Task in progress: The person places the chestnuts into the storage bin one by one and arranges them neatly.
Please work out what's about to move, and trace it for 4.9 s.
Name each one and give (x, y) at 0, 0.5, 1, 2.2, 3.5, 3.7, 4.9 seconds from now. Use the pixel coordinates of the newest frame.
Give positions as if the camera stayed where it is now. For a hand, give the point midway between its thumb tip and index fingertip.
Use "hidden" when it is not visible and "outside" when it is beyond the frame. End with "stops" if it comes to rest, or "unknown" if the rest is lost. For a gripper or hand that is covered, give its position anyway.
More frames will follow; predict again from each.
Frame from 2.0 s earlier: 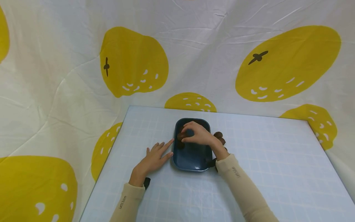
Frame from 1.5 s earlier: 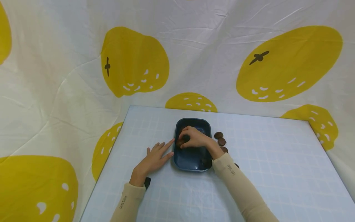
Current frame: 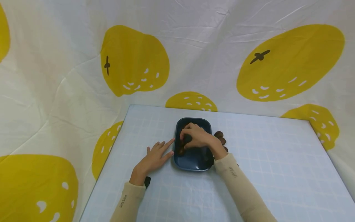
brown chestnut: (236, 166) (236, 166) (236, 166) (236, 166) (236, 165) (236, 163) (211, 141)
right hand: (183, 145) (199, 142) (221, 150) (237, 169) (236, 168) (236, 166) (210, 143)

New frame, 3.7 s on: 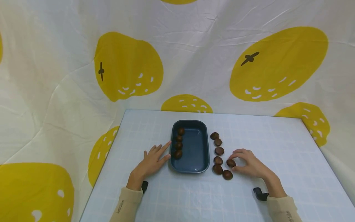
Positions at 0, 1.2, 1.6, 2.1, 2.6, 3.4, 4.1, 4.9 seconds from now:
brown chestnut: (231, 163) (205, 142) (192, 138) (179, 141) (178, 151) (178, 164) stops
right hand: (232, 166) (205, 144) (191, 141) (178, 143) (177, 154) (178, 162) (184, 150) (222, 157)

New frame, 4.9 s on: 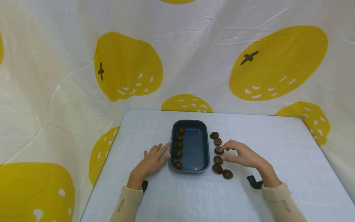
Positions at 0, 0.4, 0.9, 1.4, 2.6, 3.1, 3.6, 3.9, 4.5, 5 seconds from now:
brown chestnut: (227, 174) (227, 174) (228, 174) (228, 175) (229, 166) (220, 151) (204, 137) (194, 129) (187, 125) (187, 130)
right hand: (222, 157) (229, 169) (229, 176) (228, 177) (229, 169) (220, 156) (204, 140) (193, 130) (186, 125) (188, 131)

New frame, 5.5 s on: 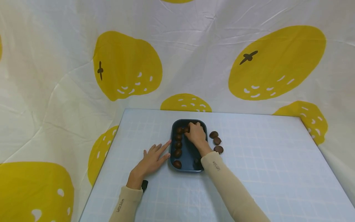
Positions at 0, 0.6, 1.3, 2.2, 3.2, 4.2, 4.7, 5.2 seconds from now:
right hand: (186, 131) (187, 129) (193, 118) (215, 126) (219, 132) (213, 136) (213, 134) (213, 131)

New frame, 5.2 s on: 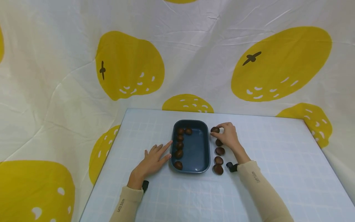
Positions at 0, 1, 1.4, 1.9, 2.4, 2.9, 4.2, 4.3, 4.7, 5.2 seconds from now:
brown chestnut: (215, 130) (198, 124) (191, 124) (186, 128) (186, 133) (186, 135) (192, 132) (192, 133) (189, 133) (187, 137)
right hand: (214, 132) (196, 125) (188, 126) (184, 129) (184, 135) (184, 137) (191, 134) (190, 134) (186, 135) (188, 131)

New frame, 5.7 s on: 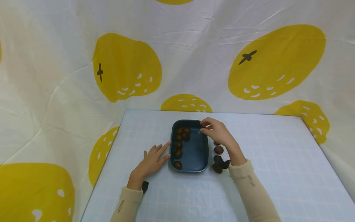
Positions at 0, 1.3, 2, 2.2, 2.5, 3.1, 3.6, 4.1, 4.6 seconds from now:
brown chestnut: (216, 142) (216, 142) (216, 142) (217, 141) (218, 140) (217, 137) (212, 133) (200, 127) (187, 125)
right hand: (200, 127) (222, 141) (220, 142) (220, 142) (220, 142) (219, 139) (214, 134) (200, 128) (187, 127)

